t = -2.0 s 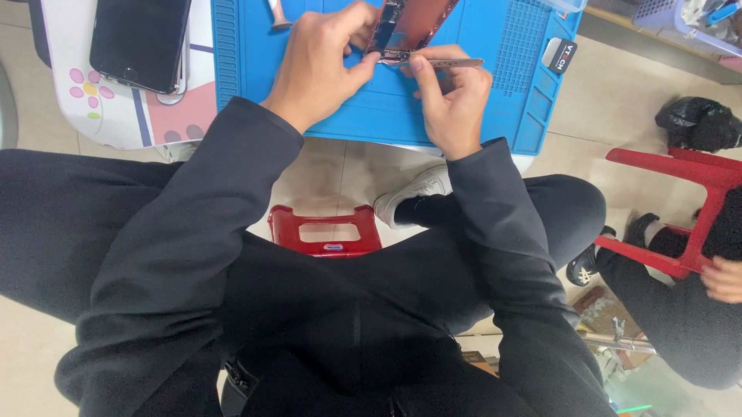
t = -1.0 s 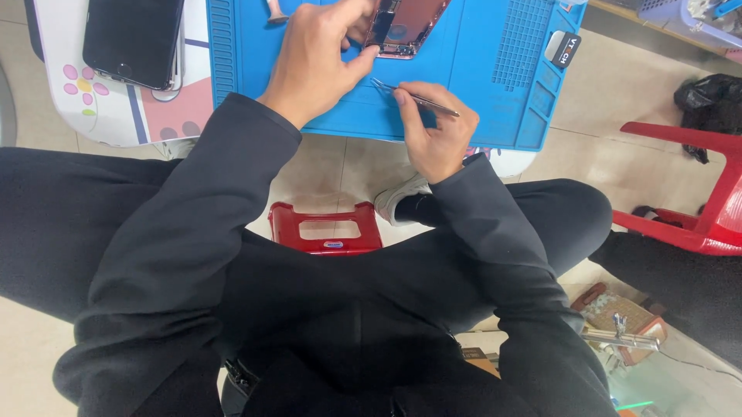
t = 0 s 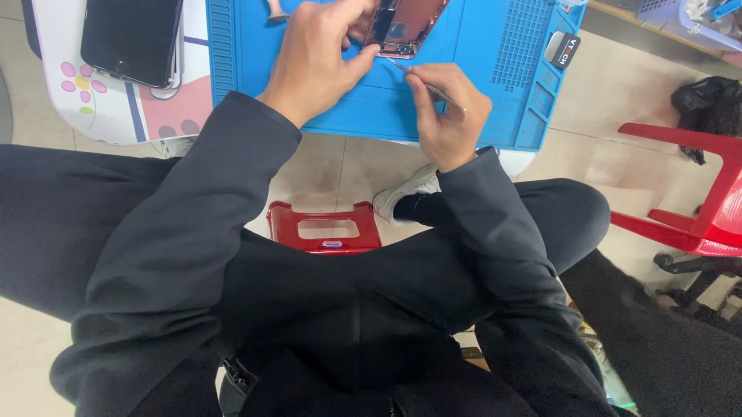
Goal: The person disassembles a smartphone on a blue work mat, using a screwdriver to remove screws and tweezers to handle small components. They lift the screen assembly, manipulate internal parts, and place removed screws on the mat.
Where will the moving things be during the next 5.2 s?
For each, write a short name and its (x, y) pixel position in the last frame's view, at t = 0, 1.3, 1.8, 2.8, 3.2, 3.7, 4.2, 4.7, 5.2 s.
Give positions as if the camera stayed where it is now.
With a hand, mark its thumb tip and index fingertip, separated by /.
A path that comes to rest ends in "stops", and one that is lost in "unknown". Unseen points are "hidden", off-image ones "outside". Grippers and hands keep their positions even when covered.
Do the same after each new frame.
rose gold opened phone housing: (406, 23) (411, 17) (411, 17) (417, 4) outside outside outside stops
metal tweezers: (427, 87) (418, 91) (422, 85) (500, 54) stops
thick silver screwdriver: hidden hidden hidden outside outside (464, 57) (425, 42) (418, 36) (420, 34)
right hand: (412, 79)/(410, 76) (399, 78)/(401, 78) (412, 78)/(413, 75) outside outside (452, 52)/(451, 55) (425, 35)/(424, 37) (415, 28)/(418, 33) (415, 28)/(419, 33)

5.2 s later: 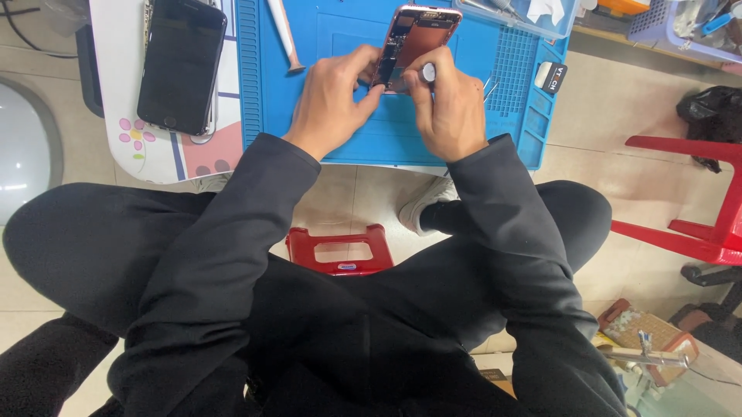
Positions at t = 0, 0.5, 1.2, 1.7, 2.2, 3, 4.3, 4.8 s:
thick silver screwdriver: (417, 76) (417, 76) (416, 75) (404, 72) (415, 67) (415, 68) (407, 58) (395, 65)
right hand: (413, 72)/(417, 76) (412, 72)/(417, 75) (407, 72)/(415, 78) (387, 66)/(406, 55) (399, 61)/(410, 61) (404, 60)/(415, 59) (410, 64)/(410, 46) (400, 66)/(397, 55)

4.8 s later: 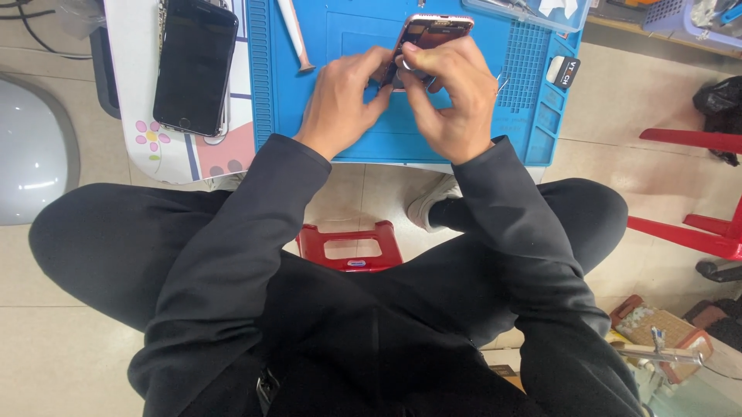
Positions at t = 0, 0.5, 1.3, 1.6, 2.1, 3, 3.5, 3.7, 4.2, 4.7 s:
rose gold opened phone housing: (431, 44) (429, 47) (428, 37) (426, 42) (419, 55) (457, 72) (408, 119) (414, 136) (398, 133) (387, 131)
thick silver screwdriver: (406, 65) (419, 65) (419, 56) (424, 60) (458, 66) (495, 100) (502, 133) (481, 148) (445, 151) (436, 148)
left hand: (389, 89)/(394, 70) (387, 89)/(395, 64) (390, 86)/(393, 68) (393, 85)/(396, 68) (393, 84)/(392, 61) (414, 125)/(400, 66) (383, 96)/(385, 56) (401, 101)/(409, 74) (403, 92)/(407, 88) (393, 88)/(396, 94)
right hand: (411, 66)/(408, 55) (410, 60)/(416, 62) (415, 57)/(420, 46) (417, 56)/(424, 51) (473, 43)/(477, 39) (469, 81)/(470, 97) (474, 113)/(479, 91) (451, 130)/(444, 117) (418, 137)/(415, 139) (409, 135)/(407, 136)

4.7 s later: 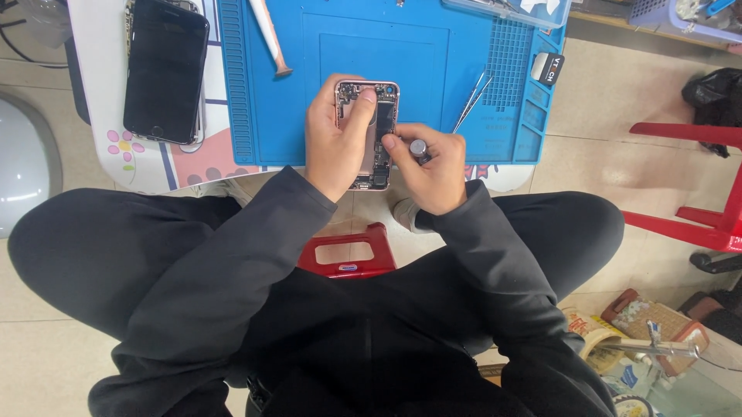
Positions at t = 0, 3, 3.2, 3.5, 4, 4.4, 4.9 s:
rose gold opened phone housing: (366, 134) (394, 117) stops
thick silver screwdriver: (417, 149) (586, 193) (591, 208) (581, 76) outside outside outside
right hand: (389, 137)/(388, 138) (582, 167)/(547, 162) (584, 184)/(536, 180) (577, 62)/(570, 72) outside outside outside

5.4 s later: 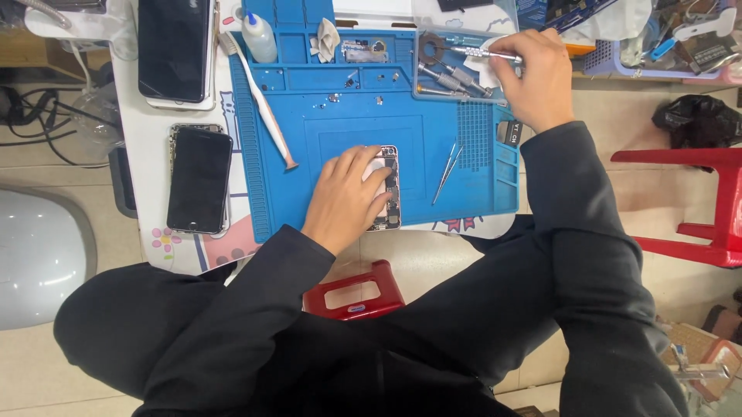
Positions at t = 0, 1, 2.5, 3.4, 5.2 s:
slim silver screwdriver: (487, 53) (470, 117) (444, 142) (447, 152) hidden
left hand: (389, 190)/(386, 170) (377, 181)/(375, 158) (383, 172)/(383, 161) (388, 181)/(383, 176) (395, 198)/(396, 197)
right hand: (495, 55)/(491, 50) (452, 115)/(449, 113) (432, 141)/(416, 147) (441, 151)/(425, 155) (484, 40)/(492, 38)

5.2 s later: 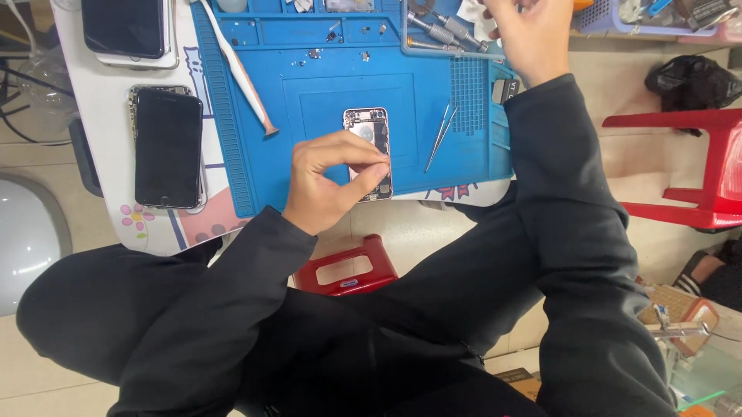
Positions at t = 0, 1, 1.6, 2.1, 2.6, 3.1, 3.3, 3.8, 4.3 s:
thick silver screwdriver: (460, 30) (458, 30) (491, 29) (447, 118) (453, 129) (443, 133) stops
left hand: (388, 163)/(389, 163) (390, 159)/(389, 161) (385, 154)/(383, 153) (387, 157)/(388, 156) (387, 152)/(392, 153) (386, 154)/(389, 154) (386, 154)/(389, 154) (385, 153)/(389, 151) (387, 154)/(383, 131)
right hand: outside (467, 24)/(472, 19) (484, 32)/(493, 21) (433, 115)/(436, 107) (451, 128)/(440, 124) (442, 134)/(435, 129) (440, 134)/(433, 129) (438, 135)/(431, 131) (433, 134)/(427, 130)

